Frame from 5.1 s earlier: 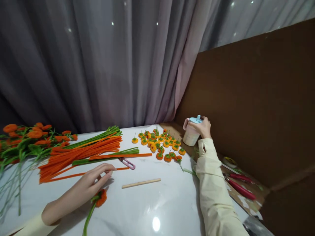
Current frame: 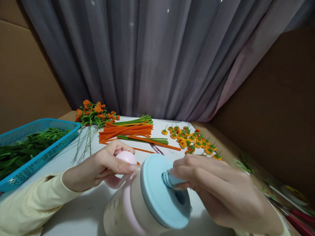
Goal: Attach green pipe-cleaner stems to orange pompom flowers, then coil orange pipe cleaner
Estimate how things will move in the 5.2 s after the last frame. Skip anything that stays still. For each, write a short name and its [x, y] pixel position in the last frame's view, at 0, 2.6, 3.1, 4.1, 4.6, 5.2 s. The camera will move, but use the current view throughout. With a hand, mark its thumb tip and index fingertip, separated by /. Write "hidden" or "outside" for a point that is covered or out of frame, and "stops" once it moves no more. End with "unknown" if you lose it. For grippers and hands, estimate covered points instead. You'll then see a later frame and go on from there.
pink and cream tumbler with blue lid: [145, 197] [232, 140] stops
orange flower with green pipe-cleaner stem: [138, 164] [135, 165] [143, 171] [142, 168] [141, 173] [142, 175]
left hand: [138, 171]/[120, 169] [137, 173]/[142, 166] [145, 181]/[148, 169] [148, 163]/[149, 168] [149, 169]/[150, 174] [149, 171]/[145, 174]
right hand: [191, 176]/[176, 185] [222, 120]/[220, 115] [152, 169]/[147, 170] [149, 171]/[149, 175] [150, 178]/[151, 181] [152, 184]/[148, 181]

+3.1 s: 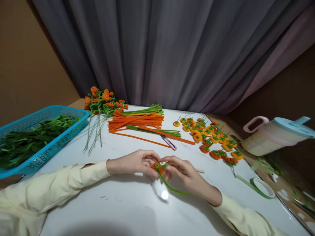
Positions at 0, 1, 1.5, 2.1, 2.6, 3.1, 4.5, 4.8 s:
wooden stick: [198, 170] [198, 170] [198, 170] [198, 170] [198, 170] [198, 170] [169, 163] [168, 159]
left hand: [159, 177]/[162, 164] [161, 158]/[163, 162] [163, 164]/[164, 169] [163, 167]/[158, 169] [160, 166]/[161, 174] [162, 168]/[161, 170] [162, 170]/[163, 165] [160, 165]/[159, 162]
right hand: [167, 165]/[160, 165] [163, 166]/[163, 170] [164, 173]/[166, 178] [167, 181]/[162, 177] [167, 171]/[162, 170] [167, 180]/[168, 183] [175, 164]/[174, 160] [180, 168]/[172, 163]

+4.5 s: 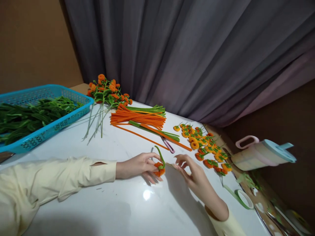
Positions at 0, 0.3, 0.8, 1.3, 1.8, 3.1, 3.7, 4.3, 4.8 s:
orange flower with green pipe-cleaner stem: [159, 169] [157, 166] [156, 160] [158, 162] [157, 159] stops
wooden stick: [171, 165] [168, 161] [171, 168] [195, 203] hidden hidden hidden hidden hidden
left hand: [164, 170]/[164, 166] [162, 166]/[161, 162] [163, 163]/[159, 160] [163, 163]/[160, 162] [159, 161]/[156, 159] [160, 160]/[161, 152] [160, 153]/[165, 157] [162, 159]/[167, 160] [161, 157]/[164, 163]
right hand: [176, 166]/[174, 163] [177, 171]/[170, 165] [170, 169]/[161, 162] [167, 166]/[158, 159] [162, 164]/[158, 172] [163, 159]/[155, 152] [170, 166]/[155, 163] [167, 162]/[157, 163] [166, 163]/[156, 166]

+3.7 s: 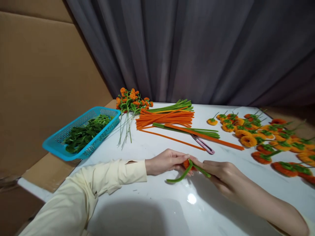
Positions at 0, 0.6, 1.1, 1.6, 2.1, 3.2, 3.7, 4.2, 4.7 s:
orange flower with green pipe-cleaner stem: [188, 164] [189, 161] [188, 161] [186, 153] [183, 153] [189, 162] [190, 156] [192, 157] [190, 160]
wooden stick: hidden hidden hidden [243, 207] [196, 159] hidden hidden hidden [205, 169]
left hand: [191, 157]/[200, 161] [194, 164]/[201, 164] [193, 162]/[199, 168] [192, 156]/[194, 161] [186, 149]/[189, 155] [192, 164]/[195, 165] [195, 158]/[199, 159] [195, 159]/[195, 168] [193, 164]/[195, 164]
right hand: [208, 172]/[187, 168] [202, 168]/[189, 169] [200, 170]/[188, 172] [199, 163]/[190, 151] [194, 160]/[192, 162] [204, 170]/[197, 170] [198, 157]/[200, 162] [201, 164]/[198, 161] [209, 170]/[198, 164]

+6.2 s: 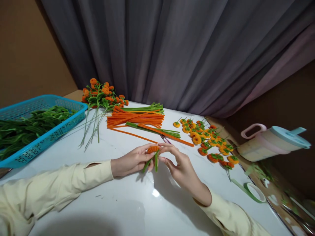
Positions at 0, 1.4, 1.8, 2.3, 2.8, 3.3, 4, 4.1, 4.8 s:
orange flower with green pipe-cleaner stem: [154, 151] [151, 160] [152, 163] [154, 165] [158, 152] [158, 157] [159, 155] [159, 155] [160, 160]
left hand: [157, 154]/[162, 150] [157, 148]/[152, 158] [158, 152]/[151, 160] [156, 154]/[155, 161] [157, 151]/[154, 157] [158, 162]/[157, 168] [163, 156]/[167, 161] [161, 156]/[166, 161] [160, 158]/[163, 154]
right hand: [162, 156]/[159, 155] [162, 161]/[156, 159] [164, 161]/[154, 162] [155, 162]/[156, 167] [160, 154]/[161, 158] [159, 157]/[161, 161] [161, 154]/[162, 160] [161, 154]/[164, 161] [166, 163]/[166, 165]

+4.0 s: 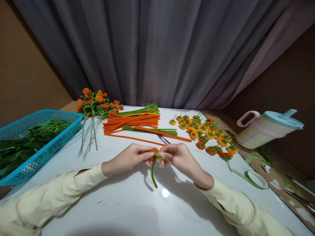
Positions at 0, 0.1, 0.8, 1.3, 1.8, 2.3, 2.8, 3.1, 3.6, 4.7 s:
orange flower with green pipe-cleaner stem: [154, 154] [154, 155] [156, 159] [158, 172] [157, 173] [158, 176] [158, 174] [159, 180] [156, 170] [152, 157]
left hand: [158, 155]/[163, 159] [156, 155]/[163, 159] [156, 158]/[160, 153] [159, 167]/[157, 168] [159, 169]/[159, 168] [161, 172]/[157, 172] [159, 172]/[157, 171] [152, 190]/[160, 188] [159, 166]/[158, 166] [155, 155]/[154, 149]
right hand: [156, 153]/[158, 159] [156, 154]/[159, 160] [162, 162]/[163, 163] [163, 173]/[163, 178] [163, 173]/[164, 179] [162, 171]/[164, 181] [161, 174]/[165, 178] [164, 186]/[168, 199] [163, 166]/[163, 180] [167, 159]/[160, 151]

